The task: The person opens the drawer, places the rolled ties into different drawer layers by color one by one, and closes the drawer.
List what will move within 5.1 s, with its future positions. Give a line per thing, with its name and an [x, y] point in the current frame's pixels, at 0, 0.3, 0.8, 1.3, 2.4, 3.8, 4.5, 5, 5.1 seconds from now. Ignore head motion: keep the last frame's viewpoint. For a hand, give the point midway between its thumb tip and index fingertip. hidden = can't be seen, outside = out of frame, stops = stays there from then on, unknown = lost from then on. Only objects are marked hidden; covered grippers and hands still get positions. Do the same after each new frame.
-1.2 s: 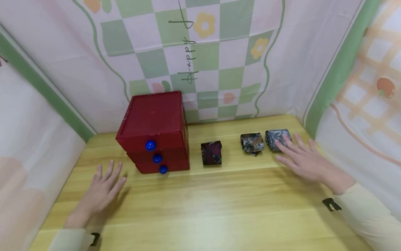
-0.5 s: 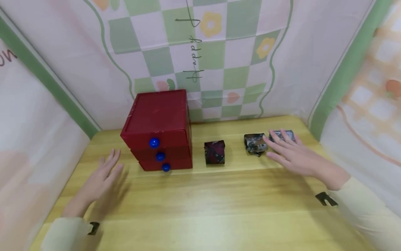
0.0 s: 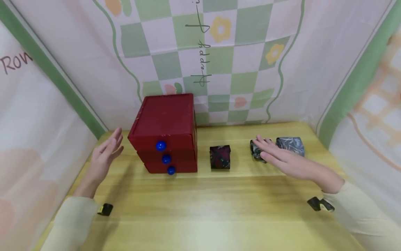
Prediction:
red drawer with blue knob: [161, 143] [161, 143] [161, 143] [161, 143] [161, 143] [160, 149] [159, 153] stops
left hand: [126, 135] [124, 126] [133, 120] [141, 116] [147, 124] stops
right hand: [265, 146] [255, 139] [216, 151] [184, 152] [164, 147] [164, 156] [163, 166] stops

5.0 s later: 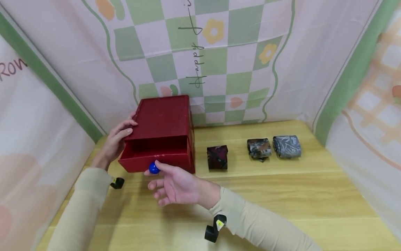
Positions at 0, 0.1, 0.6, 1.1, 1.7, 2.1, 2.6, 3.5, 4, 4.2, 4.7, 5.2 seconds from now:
red drawer with blue knob: [155, 155] [156, 155] [155, 157] [155, 158] [155, 166] [153, 168] stops
right hand: [159, 168] [159, 168] [158, 171] [158, 175] [156, 193] [154, 199] [152, 203] [156, 214] [191, 240] [207, 223] [217, 159] [222, 141]

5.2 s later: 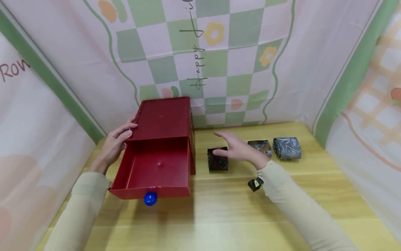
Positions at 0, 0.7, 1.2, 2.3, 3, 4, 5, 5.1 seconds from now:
dark burgundy patterned rolled tie: [218, 159] [218, 159] [217, 158] [217, 159] [216, 160] [215, 160] [213, 151] [213, 151]
right hand: [222, 142] [222, 150] [222, 152] [219, 157] [220, 158] [219, 157] [220, 145] [220, 145]

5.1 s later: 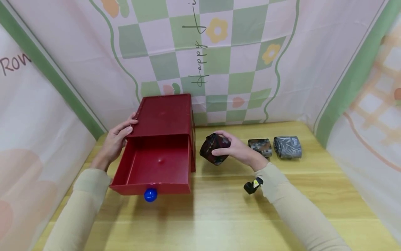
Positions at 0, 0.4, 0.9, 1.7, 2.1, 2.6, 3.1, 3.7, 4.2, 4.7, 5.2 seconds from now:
dark burgundy patterned rolled tie: [215, 149] [215, 147] [216, 143] [213, 142] [210, 139] [208, 135] [197, 129] [184, 126] [164, 131] [149, 145] [143, 152]
right hand: [221, 143] [220, 139] [220, 138] [216, 136] [213, 134] [210, 130] [198, 123] [184, 121] [165, 124] [151, 139] [144, 150]

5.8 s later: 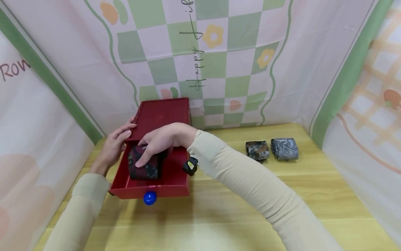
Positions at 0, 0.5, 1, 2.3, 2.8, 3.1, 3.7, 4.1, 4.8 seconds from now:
dark burgundy patterned rolled tie: [145, 162] [151, 168] [159, 171] [162, 170] stops
right hand: [145, 160] [150, 164] [156, 168] [159, 158] [161, 157] [162, 154] [158, 151] [152, 182] [149, 226]

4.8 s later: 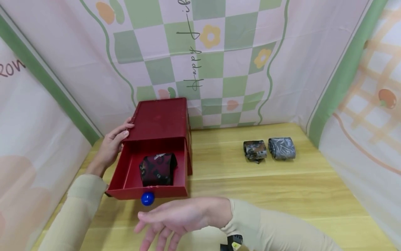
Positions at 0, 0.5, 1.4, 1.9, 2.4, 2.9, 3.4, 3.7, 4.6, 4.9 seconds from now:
red drawer with blue knob: [150, 170] [150, 170] [150, 169] [149, 168] [150, 166] [151, 163] [151, 162] [151, 161] [152, 155] [153, 154]
right hand: [147, 226] [147, 214] [149, 204] [148, 201] [150, 195] [152, 186] [151, 184] [152, 180] [154, 169] [155, 166]

